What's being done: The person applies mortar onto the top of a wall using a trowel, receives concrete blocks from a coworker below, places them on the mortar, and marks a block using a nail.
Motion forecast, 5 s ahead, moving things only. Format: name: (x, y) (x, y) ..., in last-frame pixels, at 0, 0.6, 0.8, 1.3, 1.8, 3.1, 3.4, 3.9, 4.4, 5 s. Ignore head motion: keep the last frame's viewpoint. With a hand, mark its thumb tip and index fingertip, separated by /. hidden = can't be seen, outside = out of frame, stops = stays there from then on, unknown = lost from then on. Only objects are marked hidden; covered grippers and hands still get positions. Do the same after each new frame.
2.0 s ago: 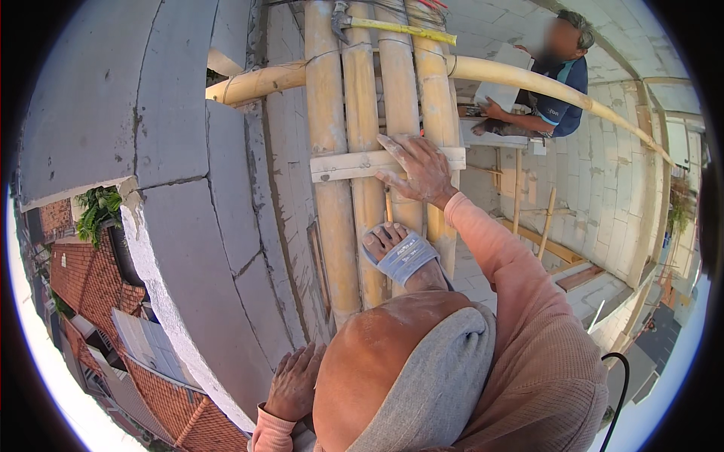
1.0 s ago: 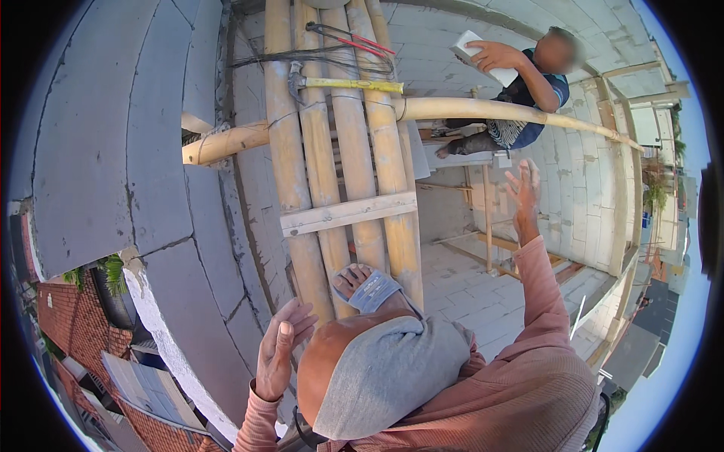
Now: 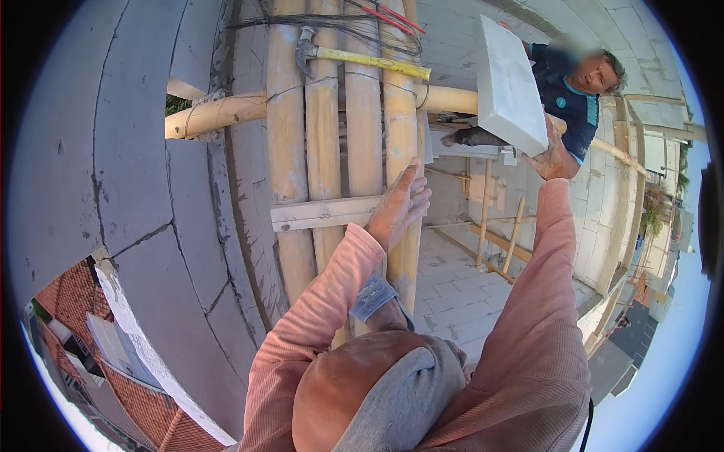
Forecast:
white concrete block: (509, 88) (475, 138) (468, 156) (460, 234) (455, 216) (449, 187) (447, 187) (440, 199) (401, 229) (360, 257)
left hand: (412, 162)/(418, 172) (430, 159)/(410, 159) (464, 167)/(432, 160) (427, 250)/(410, 206) (404, 270)/(394, 231) (398, 278)/(374, 228) (398, 278)/(374, 230) (401, 274)/(374, 226) (401, 279)/(376, 232) (365, 258)/(356, 227)
right hand: (553, 129)/(538, 130) (528, 184)/(514, 183) (516, 206)/(498, 204) (491, 267)/(464, 254) (465, 269)/(435, 265) (572, 123)/(551, 114) (563, 119)/(556, 112) (510, 138)/(496, 144) (506, 138)/(490, 130) (506, 146)/(486, 143)

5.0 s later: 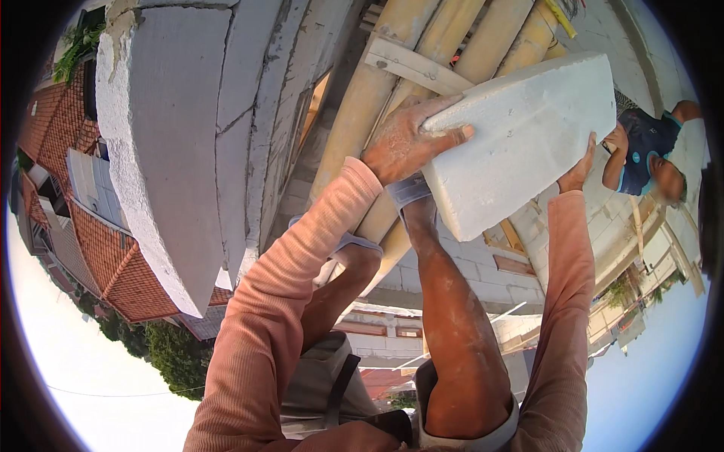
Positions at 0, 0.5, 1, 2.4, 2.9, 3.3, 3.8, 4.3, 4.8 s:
white concrete block: (520, 138) (509, 220) (355, 374) (163, 274) (212, 212) (150, 288) (151, 290) (144, 278) (155, 256)
left hand: (477, 141)/(461, 107) (401, 240)/(401, 178) (213, 363)/(221, 331) (189, 311)/(197, 300) (189, 308)/(193, 300) (186, 315)/(191, 306) (181, 319)/(187, 309) (180, 308)/(181, 301) (207, 315)/(199, 297)
right hand: (593, 137)/(576, 120) (616, 200)/(596, 176) (540, 396)/(538, 328) (76, 301)/(128, 270) unknown

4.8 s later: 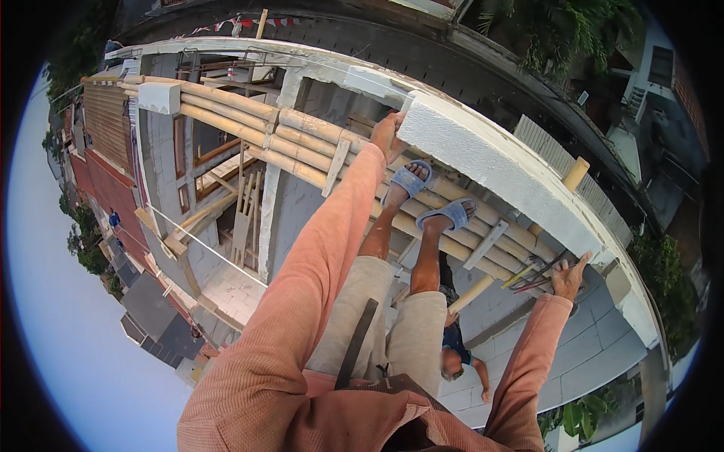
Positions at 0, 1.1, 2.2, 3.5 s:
white concrete block: (503, 167) (512, 165) (510, 172) (549, 207)
left hand: (401, 114)/(417, 110) (402, 134)/(412, 115) (392, 91)/(405, 104) (517, 194)/(555, 169)

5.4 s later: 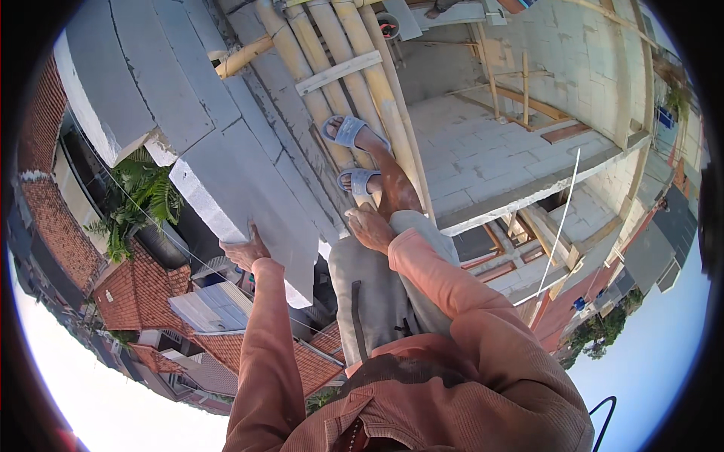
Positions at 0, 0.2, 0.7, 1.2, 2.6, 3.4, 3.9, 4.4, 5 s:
white concrete block: (247, 212) (244, 211) (243, 215) (248, 204) (246, 208) (252, 211) (309, 148) (364, 64) (343, 57)
small metal nail: hidden hidden (352, 220) (353, 211) (390, 210) (390, 212) (419, 165) (432, 159) (430, 134)
left hand: (254, 219)/(220, 242) (253, 218)/(219, 242) (255, 219)/(221, 241) (254, 216)/(220, 234) (256, 222)/(223, 229) (269, 234)/(228, 238) (320, 181)/(269, 168) (361, 81)/(333, 46) (348, 45)/(356, 7)
right hand: (358, 231)/(358, 223) (353, 225)/(350, 216) (353, 222)/(352, 223) (357, 221)/(351, 211) (394, 223)/(393, 220) (396, 220)/(396, 216) (415, 178)/(413, 175) (429, 169)/(427, 168) (429, 144)/(427, 142)

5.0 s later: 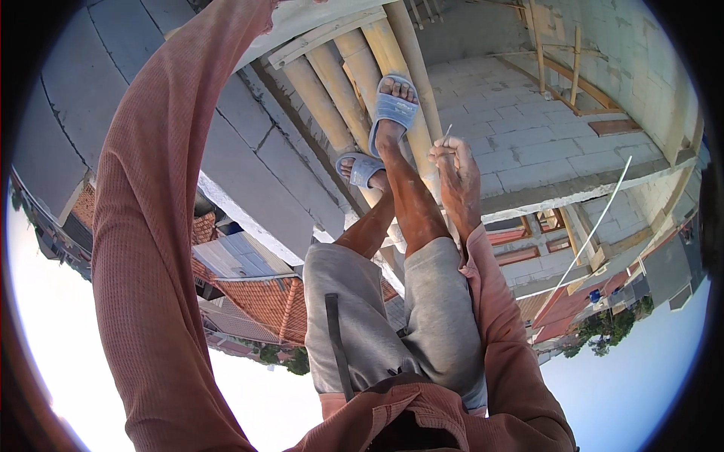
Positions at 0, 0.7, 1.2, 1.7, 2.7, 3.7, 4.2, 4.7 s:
white concrete block: (317, 17) (326, 6) outside outside (266, 5) (284, 6) outside (294, 1)
small metal nail: (447, 134) (465, 6) outside outside hidden outside stops
left hand: outside outside outside outside outside (307, 43)/(283, 32) (309, 35)/(286, 26) (310, 33)/(288, 24)
right hand: (443, 152)/(441, 146) outside outside outside outside outside outside outside

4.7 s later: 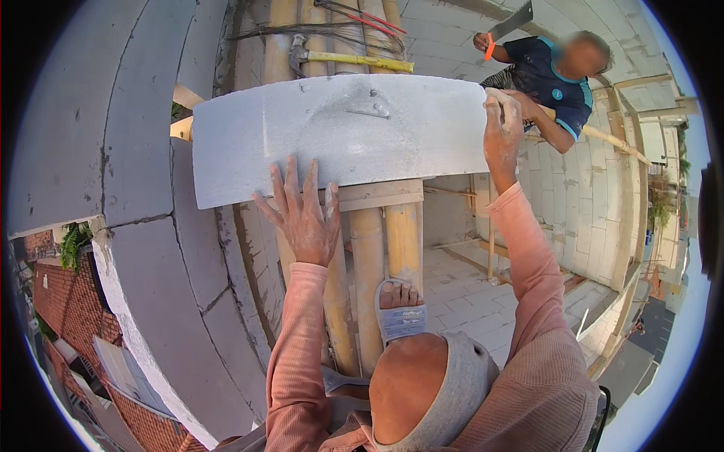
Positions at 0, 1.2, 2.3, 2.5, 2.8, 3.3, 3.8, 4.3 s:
white concrete block: (342, 136) (240, 185) stops
small metal nail: (362, 113) (377, 114) (329, 424) (326, 441) (314, 445) (295, 450) outside (199, 417)
hand saw with orange handle: (508, 25) (448, 65) (207, 343) stops
left hand: (332, 189)/(314, 164) (360, 115)/(359, 105) (320, 427)/(321, 423) (324, 438)/(326, 433) (297, 444)/(296, 438) (292, 401)/(295, 395) outside/(279, 448) (203, 416)/(204, 411)
right hand: (490, 102)/(490, 95) (479, 77)/(463, 37) (349, 100)/(325, 107) (351, 96)/(327, 102) (332, 132)/(309, 130) (246, 258)/(240, 226) (223, 285)/(222, 243) (243, 340)/(231, 303)

